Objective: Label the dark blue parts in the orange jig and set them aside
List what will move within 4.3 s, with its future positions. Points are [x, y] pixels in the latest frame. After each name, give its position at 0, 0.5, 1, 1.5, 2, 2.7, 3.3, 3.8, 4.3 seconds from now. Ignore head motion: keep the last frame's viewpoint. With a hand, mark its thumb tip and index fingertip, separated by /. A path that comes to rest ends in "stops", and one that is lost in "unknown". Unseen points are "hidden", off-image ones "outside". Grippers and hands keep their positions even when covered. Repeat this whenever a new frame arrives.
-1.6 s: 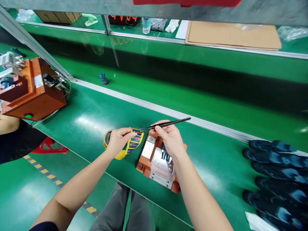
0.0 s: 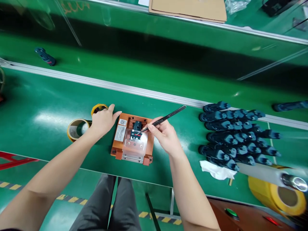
black tweezers: [163, 119] [163, 122] [161, 123] [161, 121] [194, 129] [176, 134] stops
dark blue plastic part: [137, 130] [137, 130] [137, 130] [137, 130] [137, 130] [137, 130] [137, 129] [132, 143] hidden
clear hinged jig lid: [134, 145] [134, 145] [134, 145] [134, 145] [136, 144] [131, 168] [129, 171] stops
left hand: [120, 112]/[112, 106] [132, 165]/[138, 152] [130, 163]/[138, 152] [133, 158]/[138, 143] [139, 152]/[141, 133] [128, 185]/[132, 172] [127, 155]/[127, 150] [120, 148]/[122, 128] unknown
right hand: [149, 124]/[151, 123] [149, 127]/[150, 126] [147, 127]/[150, 126] [147, 127]/[150, 125] [178, 128]/[180, 125] [144, 145]/[136, 139] [143, 133]/[139, 126] [131, 167]/[137, 144] unknown

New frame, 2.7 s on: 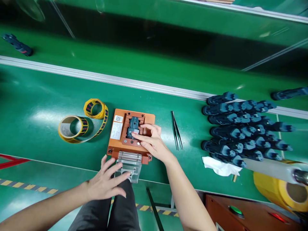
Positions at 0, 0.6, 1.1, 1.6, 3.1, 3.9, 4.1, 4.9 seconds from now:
dark blue plastic part: [133, 127] [132, 124] [115, 163] hidden hidden hidden hidden hidden
left hand: [125, 184]/[129, 171] [123, 153]/[123, 148] [109, 148]/[114, 124] unknown
right hand: [141, 142]/[133, 135] [140, 129]/[136, 122] [124, 169]/[131, 142] unknown

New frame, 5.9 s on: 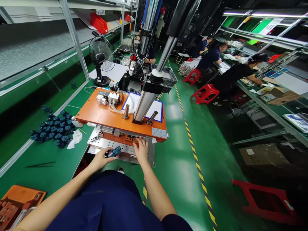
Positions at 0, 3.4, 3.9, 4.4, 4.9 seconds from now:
dark blue plastic part: [114, 153] hidden outside stops
dark blue plastic part: [47, 109] [47, 109] [43, 120] [29, 135] outside
right hand: [134, 142]/[134, 139] [32, 190]/[30, 191] [29, 122]/[32, 119] [16, 137]/[15, 135] outside

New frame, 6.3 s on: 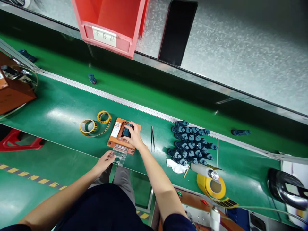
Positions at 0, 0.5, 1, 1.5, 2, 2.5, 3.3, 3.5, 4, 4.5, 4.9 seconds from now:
black tweezers: [153, 139] [153, 139] [152, 131] [154, 139] [154, 138] [156, 138] [135, 121] [129, 115] [131, 115] [139, 120] [145, 127]
yellow label roll strip: [96, 124] [96, 124] [96, 124] [96, 124] [96, 121] [96, 119] [97, 128] [97, 131] [97, 132] [93, 128] [92, 127]
clear hinged jig lid: [118, 155] [118, 159] [124, 139] stops
left hand: [116, 156]/[116, 154] [113, 158]/[110, 147] [120, 137]/[122, 140] [92, 138]/[93, 130] [100, 124]/[102, 119] [115, 110]/[114, 109] [106, 119]/[105, 119] [107, 123]/[107, 123] [109, 124]/[109, 125] [112, 118]/[107, 117] [113, 122]/[109, 114]
right hand: [124, 138]/[125, 127] [123, 139]/[125, 127] [148, 137]/[150, 133] [152, 142]/[156, 140] [151, 141]/[155, 139] [153, 141]/[156, 139] [127, 122]/[129, 120] [120, 116]/[122, 115] [121, 117]/[123, 116] [128, 123]/[131, 122] [135, 129]/[136, 129]

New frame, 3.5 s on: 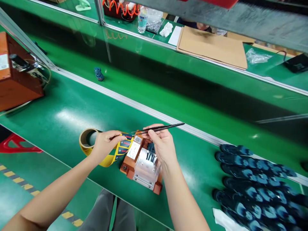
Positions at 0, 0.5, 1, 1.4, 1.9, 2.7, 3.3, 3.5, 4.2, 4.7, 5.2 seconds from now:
black tweezers: [159, 128] [163, 131] [176, 141] [184, 152] [183, 152] [181, 151] [192, 164] [190, 165] [188, 171] stops
yellow label roll strip: [107, 146] [107, 147] [101, 140] [99, 139] stops
dark blue plastic part: [151, 152] [151, 152] [151, 152] [151, 152] [151, 152] [151, 152] [151, 152] [151, 152] [151, 152] [152, 154] outside
clear hinged jig lid: [147, 167] [147, 167] [147, 167] [147, 167] [147, 167] [147, 167] [151, 166] [144, 206] [134, 190] stops
left hand: [124, 137]/[122, 137] [127, 139]/[125, 141] [130, 130]/[123, 128] [132, 136]/[126, 124] [141, 185]/[150, 175] [142, 178]/[154, 167] [150, 177]/[155, 157] [140, 205]/[146, 214] [133, 189]/[141, 175] [132, 190]/[139, 176] [136, 228]/[141, 184]
right hand: [149, 131]/[150, 128] [150, 132]/[152, 130] [161, 143]/[163, 141] [169, 153]/[170, 153] [168, 154]/[169, 153] [167, 154]/[168, 153] [190, 169]/[191, 164] [183, 171]/[187, 162] [156, 165]/[148, 157] [147, 160]/[156, 151] outside

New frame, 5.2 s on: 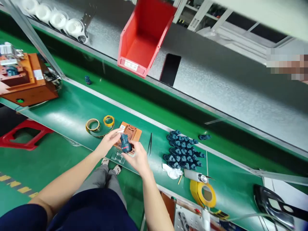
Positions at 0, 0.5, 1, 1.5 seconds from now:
dark blue plastic part: [126, 143] [143, 170] [160, 204] [189, 220]
left hand: [120, 137]/[123, 132] [140, 153]/[141, 142] [159, 161]/[155, 165] [183, 180]/[176, 181]
right hand: [123, 153]/[128, 143] [140, 162]/[142, 162] [161, 177]/[142, 174] [167, 197]/[163, 185]

